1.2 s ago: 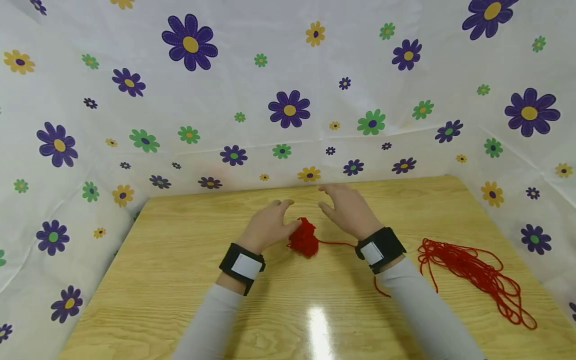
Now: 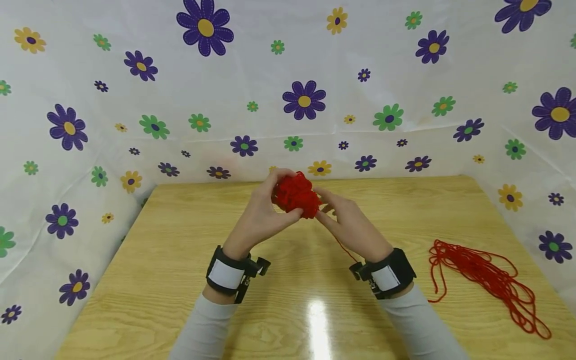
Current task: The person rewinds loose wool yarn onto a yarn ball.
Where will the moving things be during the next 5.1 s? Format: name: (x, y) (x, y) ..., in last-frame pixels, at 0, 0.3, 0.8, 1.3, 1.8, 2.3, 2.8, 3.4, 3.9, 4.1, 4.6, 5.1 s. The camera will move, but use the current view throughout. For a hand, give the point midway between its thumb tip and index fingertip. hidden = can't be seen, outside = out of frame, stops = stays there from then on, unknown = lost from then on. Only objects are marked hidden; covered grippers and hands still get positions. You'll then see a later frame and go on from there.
red yarn ball: (296, 195) (289, 185) (294, 193) (311, 221) (309, 231) (299, 205) (292, 188) (298, 195) (314, 240) (315, 245) (309, 242) (295, 216)
loose red yarn: (486, 276) (487, 276) (487, 275) (487, 274) (486, 273) (487, 272) (486, 272) (477, 274) (472, 275) (475, 275) (472, 275) (464, 275)
left hand: (289, 191) (280, 182) (289, 190) (302, 214) (297, 221) (285, 196) (278, 183) (288, 193) (305, 230) (305, 235) (297, 228) (281, 206)
right hand: (301, 203) (297, 220) (297, 221) (310, 204) (306, 201) (304, 204) (296, 216) (300, 224) (309, 219) (312, 215) (311, 208) (305, 212)

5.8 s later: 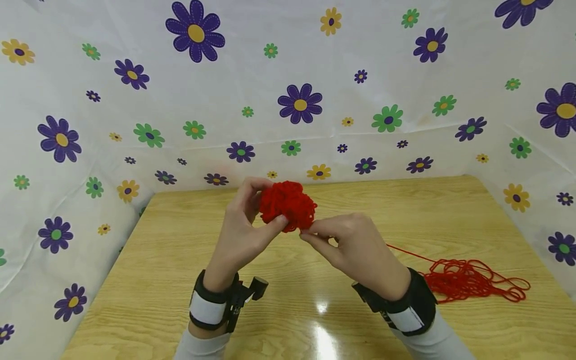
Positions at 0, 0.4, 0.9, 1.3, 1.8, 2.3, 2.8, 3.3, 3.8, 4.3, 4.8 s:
red yarn ball: (288, 206) (289, 208) (297, 243) (300, 255) (297, 256) (289, 230) (279, 208) (281, 207) (296, 232) stops
loose red yarn: (466, 281) (461, 279) (448, 273) (439, 265) (437, 266) (433, 268) stops
left hand: (273, 200) (276, 203) (289, 232) (288, 243) (282, 240) (284, 219) (272, 204) (275, 202) (295, 226) (306, 232) (295, 229)
right hand: (294, 237) (297, 237) (302, 239) (308, 230) (305, 225) (299, 226) (293, 232) (295, 237) (303, 235) (303, 229) (306, 221)

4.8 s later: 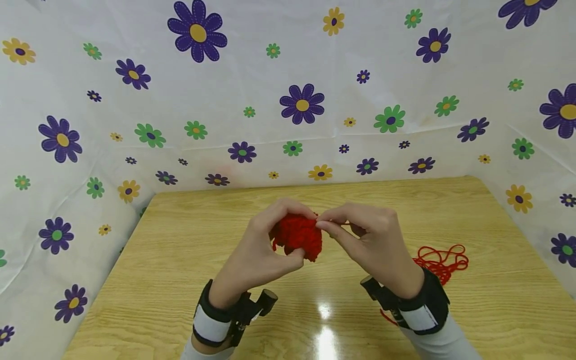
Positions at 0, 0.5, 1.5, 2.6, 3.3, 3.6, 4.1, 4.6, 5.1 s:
red yarn ball: (298, 236) (303, 239) (285, 214) (299, 217) (309, 245) (309, 245) (296, 229) (285, 207) (288, 200)
left hand: (298, 230) (294, 233) (268, 207) (296, 219) (303, 244) (298, 243) (280, 220) (268, 203) (278, 204)
right hand: (309, 222) (312, 216) (297, 227) (306, 233) (311, 221) (309, 218) (305, 221) (294, 230) (291, 237)

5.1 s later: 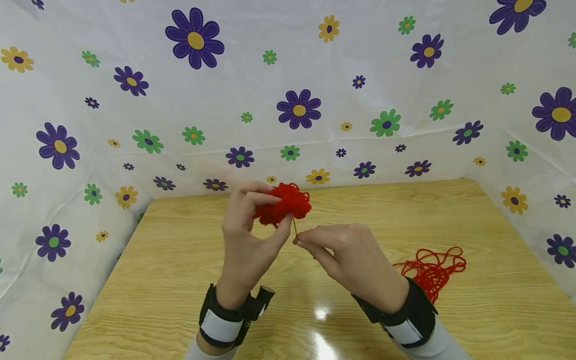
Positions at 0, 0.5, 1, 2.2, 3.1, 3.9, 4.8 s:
red yarn ball: (285, 204) (289, 204) (301, 228) (307, 245) (293, 216) (291, 210) (314, 260)
loose red yarn: (432, 274) (434, 272) (437, 268) (437, 268) (436, 275) (437, 267) (441, 266)
left hand: (276, 208) (283, 210) (296, 229) (293, 243) (277, 221) (285, 217) (306, 258)
right hand: (289, 241) (296, 240) (309, 232) (306, 221) (294, 239) (302, 238) (316, 223)

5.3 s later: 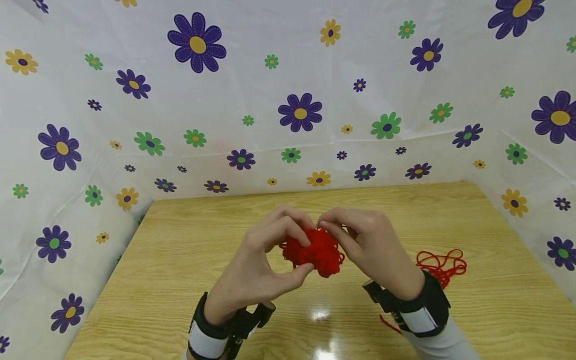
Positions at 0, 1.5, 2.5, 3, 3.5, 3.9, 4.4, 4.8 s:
red yarn ball: (313, 251) (298, 225) (306, 226) (320, 252) (324, 262) (317, 259) (309, 241) (303, 232)
left hand: (299, 252) (280, 228) (301, 229) (314, 247) (313, 260) (302, 255) (292, 239) (282, 229)
right hand: (310, 224) (307, 239) (312, 243) (322, 233) (319, 227) (314, 228) (310, 229) (307, 230)

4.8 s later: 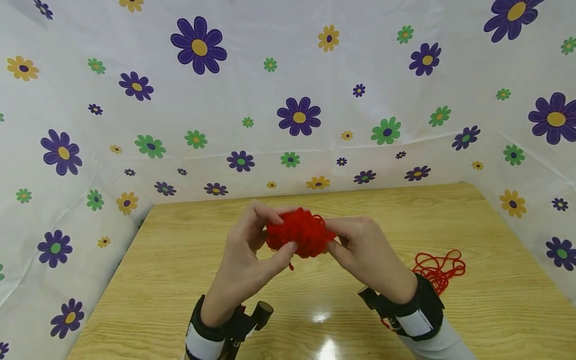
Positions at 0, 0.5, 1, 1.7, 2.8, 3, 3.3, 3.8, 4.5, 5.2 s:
red yarn ball: (299, 233) (290, 213) (294, 213) (301, 229) (318, 263) (313, 259) (307, 250) (292, 233) (286, 216) (295, 221)
left hand: (278, 230) (280, 217) (285, 218) (299, 230) (305, 261) (300, 257) (291, 246) (274, 228) (275, 219) (289, 225)
right hand: (304, 231) (297, 243) (303, 244) (306, 248) (311, 230) (310, 230) (308, 230) (303, 239) (294, 253) (299, 258)

